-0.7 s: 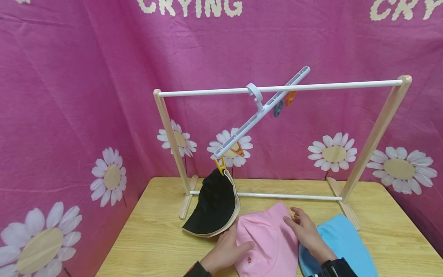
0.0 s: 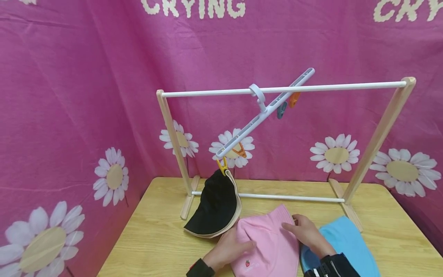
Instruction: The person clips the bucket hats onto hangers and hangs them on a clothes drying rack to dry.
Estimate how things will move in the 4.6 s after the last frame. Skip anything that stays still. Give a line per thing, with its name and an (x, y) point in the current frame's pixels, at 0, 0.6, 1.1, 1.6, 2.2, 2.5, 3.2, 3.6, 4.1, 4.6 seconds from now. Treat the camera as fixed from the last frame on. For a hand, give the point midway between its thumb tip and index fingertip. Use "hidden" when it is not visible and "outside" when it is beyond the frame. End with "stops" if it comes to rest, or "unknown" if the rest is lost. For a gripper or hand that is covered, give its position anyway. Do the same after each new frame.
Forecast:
pink bucket hat: (268, 246) (268, 245) (269, 243) (271, 243) (272, 242) (273, 241) (275, 238) stops
right hand: (286, 216) (287, 217) (288, 218) (290, 216) (291, 213) (290, 212) (290, 207) (291, 206) stops

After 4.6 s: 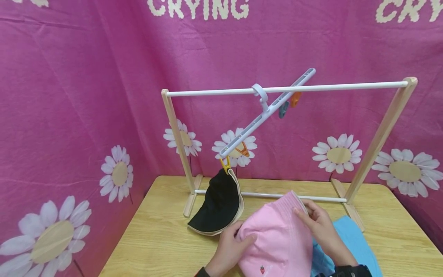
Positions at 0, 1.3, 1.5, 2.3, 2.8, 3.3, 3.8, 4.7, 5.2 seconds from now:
pink bucket hat: (278, 239) (277, 240) (276, 240) (273, 236) (270, 233) (268, 232) (266, 230) (264, 231) (263, 231)
left hand: (256, 226) (259, 229) (259, 229) (260, 227) (259, 222) (259, 214) (259, 197) (243, 153) (244, 147)
right hand: (294, 202) (289, 196) (289, 195) (283, 189) (278, 184) stops

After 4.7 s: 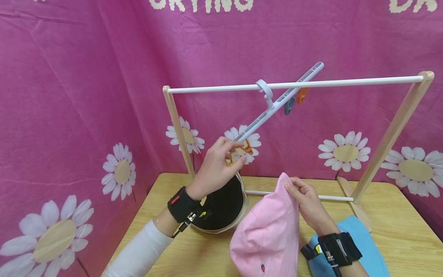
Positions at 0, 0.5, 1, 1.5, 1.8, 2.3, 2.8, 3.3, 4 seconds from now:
left hand: (246, 152) (248, 146) (252, 147) (252, 143) (252, 141) (250, 140) stops

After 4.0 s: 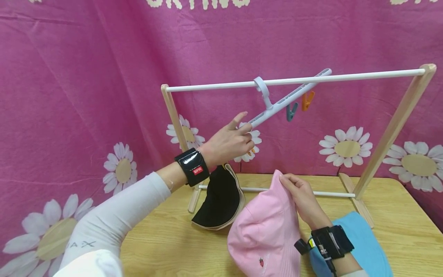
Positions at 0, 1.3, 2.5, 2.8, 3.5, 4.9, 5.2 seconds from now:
pink bucket hat: (267, 229) (254, 225) (248, 220) (246, 219) (237, 219) stops
right hand: (279, 177) (267, 170) (264, 163) (262, 160) (258, 158) stops

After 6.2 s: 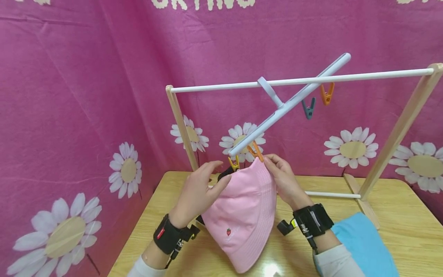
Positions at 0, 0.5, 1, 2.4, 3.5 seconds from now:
pink bucket hat: (241, 214) (242, 214) (243, 212) (268, 208) (272, 199)
left hand: (230, 170) (223, 190) (226, 204) (255, 214) (255, 215)
right hand: (263, 158) (263, 158) (266, 163) (282, 186) (292, 196)

